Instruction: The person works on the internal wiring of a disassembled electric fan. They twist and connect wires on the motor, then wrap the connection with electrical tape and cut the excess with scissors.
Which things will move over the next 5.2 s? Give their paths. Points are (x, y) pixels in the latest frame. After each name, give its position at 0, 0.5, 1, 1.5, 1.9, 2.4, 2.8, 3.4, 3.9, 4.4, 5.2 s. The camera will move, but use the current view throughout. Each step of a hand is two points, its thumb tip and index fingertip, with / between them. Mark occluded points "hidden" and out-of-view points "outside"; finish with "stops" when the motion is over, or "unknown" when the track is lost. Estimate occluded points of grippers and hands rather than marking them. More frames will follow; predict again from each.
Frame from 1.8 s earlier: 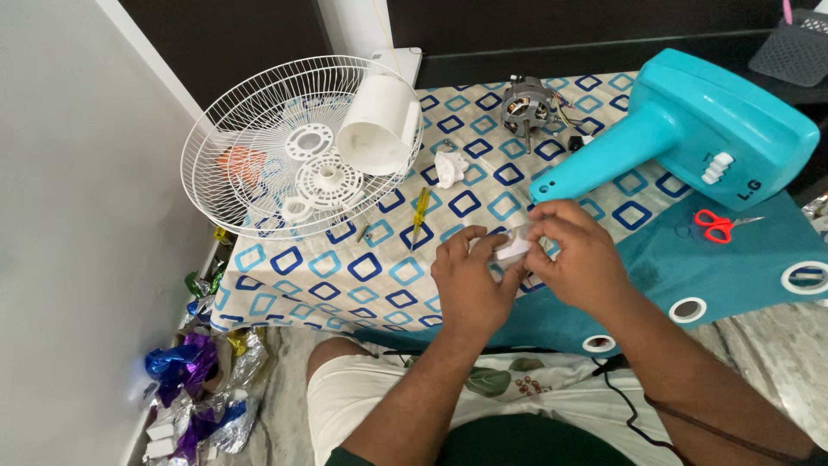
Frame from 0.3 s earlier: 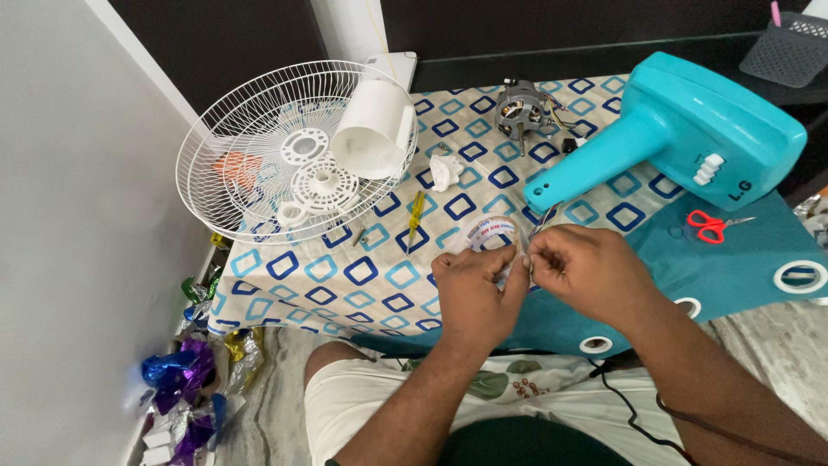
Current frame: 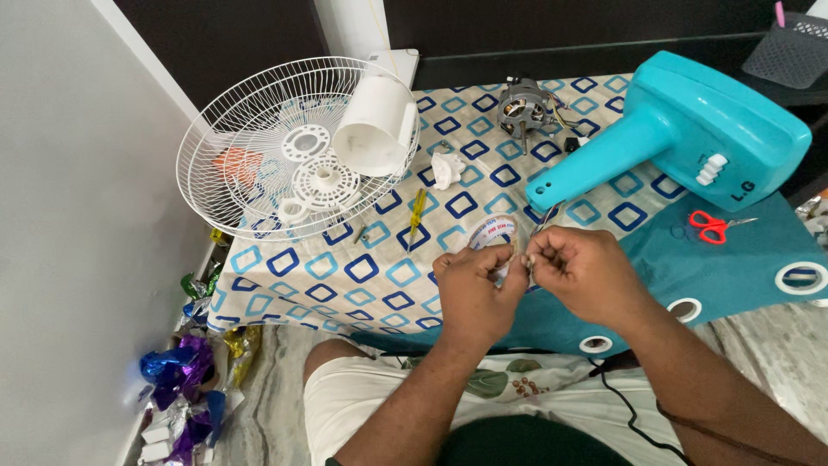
roll of clear tape: (497, 245) (499, 243) (495, 245) (495, 243) (499, 245) (497, 243) (502, 244) (507, 248) (509, 259) (513, 253) (510, 262)
left hand: (525, 263)/(514, 256) (523, 260)/(523, 249) (527, 265)/(520, 258) (522, 266)/(513, 257) (525, 271)/(517, 264) (526, 268)/(519, 252) (528, 266)/(525, 258) (525, 269)/(517, 262) (530, 263)/(530, 264) stops
right hand: (532, 266)/(533, 263) (535, 264)/(533, 245) (531, 265)/(540, 256) (528, 268)/(533, 262) (552, 242)/(559, 233) (533, 265)/(534, 249) (530, 262)/(545, 256) (540, 261)/(545, 260) (532, 271)/(540, 265) (542, 258)/(545, 250) (530, 266)/(542, 261)

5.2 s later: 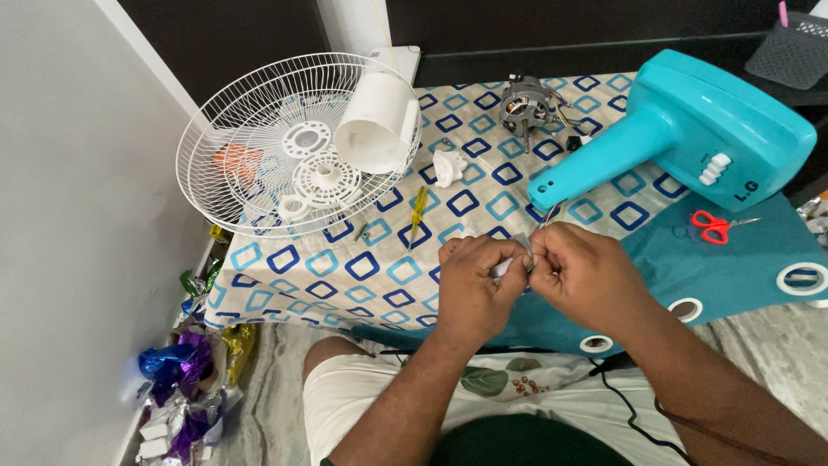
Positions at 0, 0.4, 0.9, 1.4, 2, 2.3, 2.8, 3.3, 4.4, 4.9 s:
roll of clear tape: (510, 259) (511, 259) (499, 244) (519, 251) (519, 256) (516, 253) (511, 259) (515, 257) (527, 289) (529, 300)
left hand: (525, 264)/(524, 264) (524, 265)/(518, 262) (497, 254)/(493, 250) (527, 268)/(520, 263) (533, 259)/(522, 249) (529, 252)/(528, 268) (529, 256)/(525, 263) (522, 256)/(520, 248) (542, 264)/(540, 255) (532, 261)/(536, 256)
right hand: (530, 263)/(543, 258) (542, 254)/(551, 247) (577, 220)/(576, 217) (547, 230)/(548, 228) (557, 233)/(555, 234) (563, 233)/(537, 230) (535, 271)/(528, 244) (559, 238)/(542, 235) (548, 253)/(534, 240) (548, 250)/(535, 246)

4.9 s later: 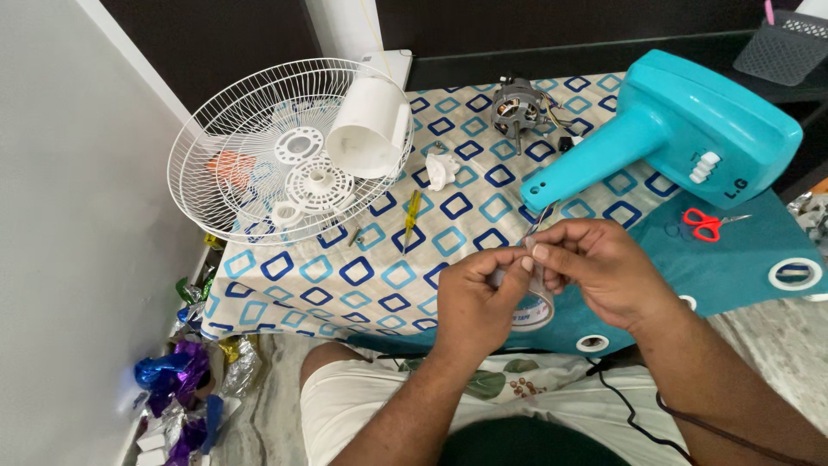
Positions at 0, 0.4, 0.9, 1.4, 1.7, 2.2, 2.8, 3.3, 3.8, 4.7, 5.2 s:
roll of clear tape: (525, 302) (523, 305) (526, 309) (528, 309) (530, 309) (530, 308) (530, 310) (530, 310) (528, 312) (532, 317) (532, 318)
left hand: (527, 263)/(531, 258) (529, 267)/(530, 264) (525, 266)/(531, 270) (527, 268)/(530, 266) (530, 269)/(535, 267) (531, 268)/(533, 266) (534, 270)/(537, 267) (534, 269)/(536, 266) (534, 267)/(537, 266) (538, 274)/(543, 269) (537, 273)/(542, 271)
right hand: (543, 252)/(531, 248) (538, 257)/(528, 257) (542, 253)/(533, 262) (544, 254)/(536, 258) (545, 251)/(537, 256) (545, 252)/(538, 256) (547, 253)/(541, 259) (549, 252)/(542, 259) (546, 256)/(543, 261) (550, 258)/(550, 266) (548, 260)/(550, 266)

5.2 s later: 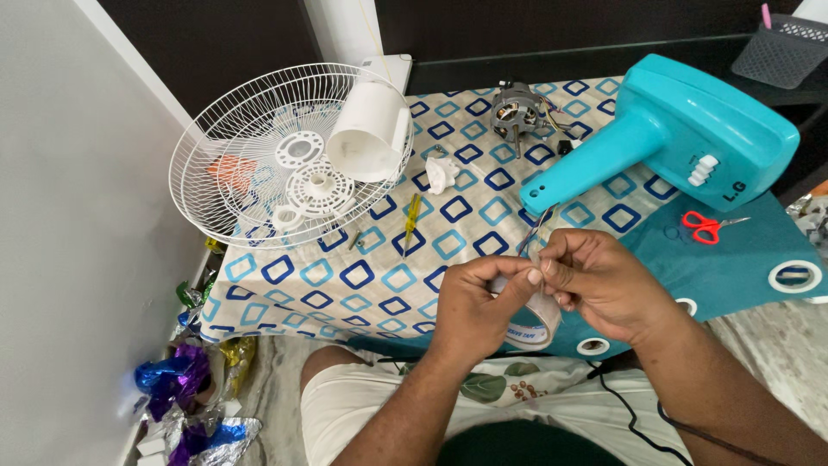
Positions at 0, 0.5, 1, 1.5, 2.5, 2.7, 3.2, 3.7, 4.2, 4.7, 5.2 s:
roll of clear tape: (532, 321) (528, 324) (530, 321) (533, 316) (520, 296) (510, 280) (523, 274) (496, 249) stops
left hand: (537, 276)/(542, 274) (530, 273)/(524, 278) (530, 273)/(529, 278) (526, 273)/(531, 279) (522, 264)/(523, 262) (520, 266)/(516, 261) (505, 248)/(518, 266) (513, 259)/(513, 257) (518, 261)/(515, 259) stops
right hand: (548, 263)/(550, 269) (537, 268)/(547, 274) (537, 264)/(539, 269) (546, 256)/(547, 263) (536, 266)/(530, 240) (534, 266)/(532, 221) (535, 263)/(529, 249) (531, 263)/(519, 258) stops

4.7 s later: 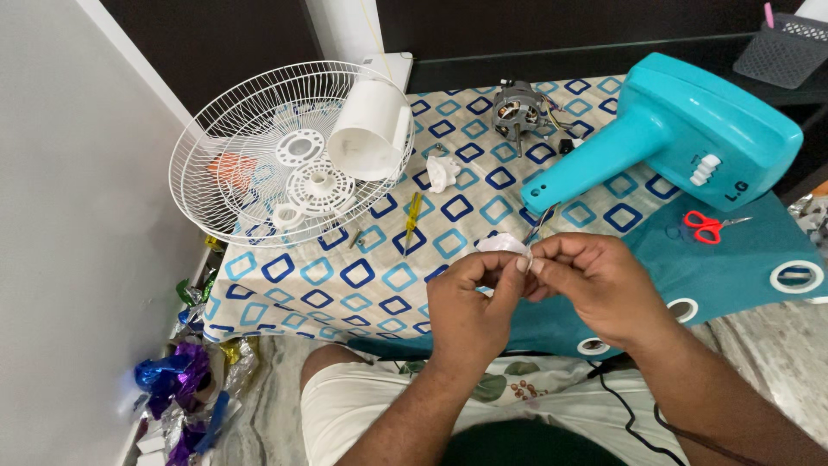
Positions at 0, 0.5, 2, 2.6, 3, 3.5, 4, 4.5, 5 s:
roll of clear tape: (503, 254) (499, 255) (533, 293) (522, 275) (521, 278) (531, 294) (516, 277) (512, 273) (519, 281)
left hand: (523, 264)/(518, 262) (523, 264)/(514, 265) (518, 261)/(512, 268) (523, 264)/(517, 267) (527, 268)/(515, 275) stops

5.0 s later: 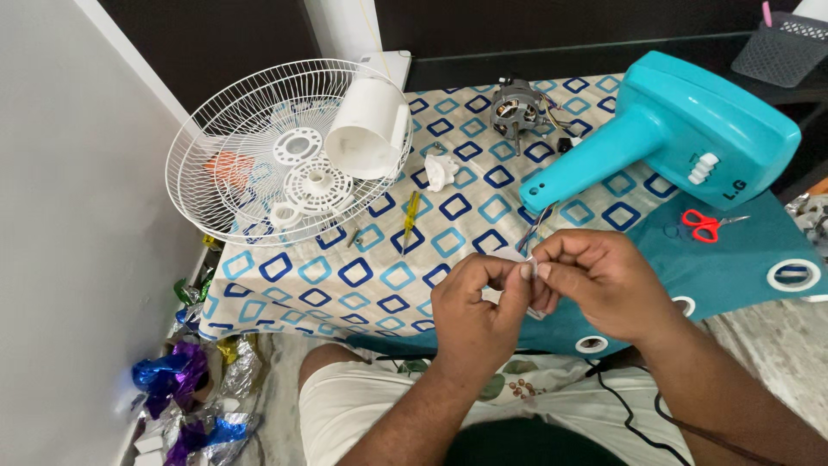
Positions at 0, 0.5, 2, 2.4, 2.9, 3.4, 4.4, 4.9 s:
roll of clear tape: (519, 280) (528, 296) (516, 259) (517, 266) (495, 254) (492, 263) hidden hidden
left hand: (527, 268)/(513, 278) (525, 265)/(517, 271) (528, 281)/(527, 271) (524, 287)/(522, 286) (509, 263)/(512, 271) (522, 271)/(513, 272) (531, 279)/(522, 276) (535, 285)/(509, 254)
right hand: (544, 271)/(531, 272) (544, 274)/(539, 274) (534, 271)/(540, 262) (536, 279)/(539, 271) (528, 274)/(532, 257) (532, 271)/(523, 269) (538, 277)/(532, 286) (546, 270)/(537, 284)

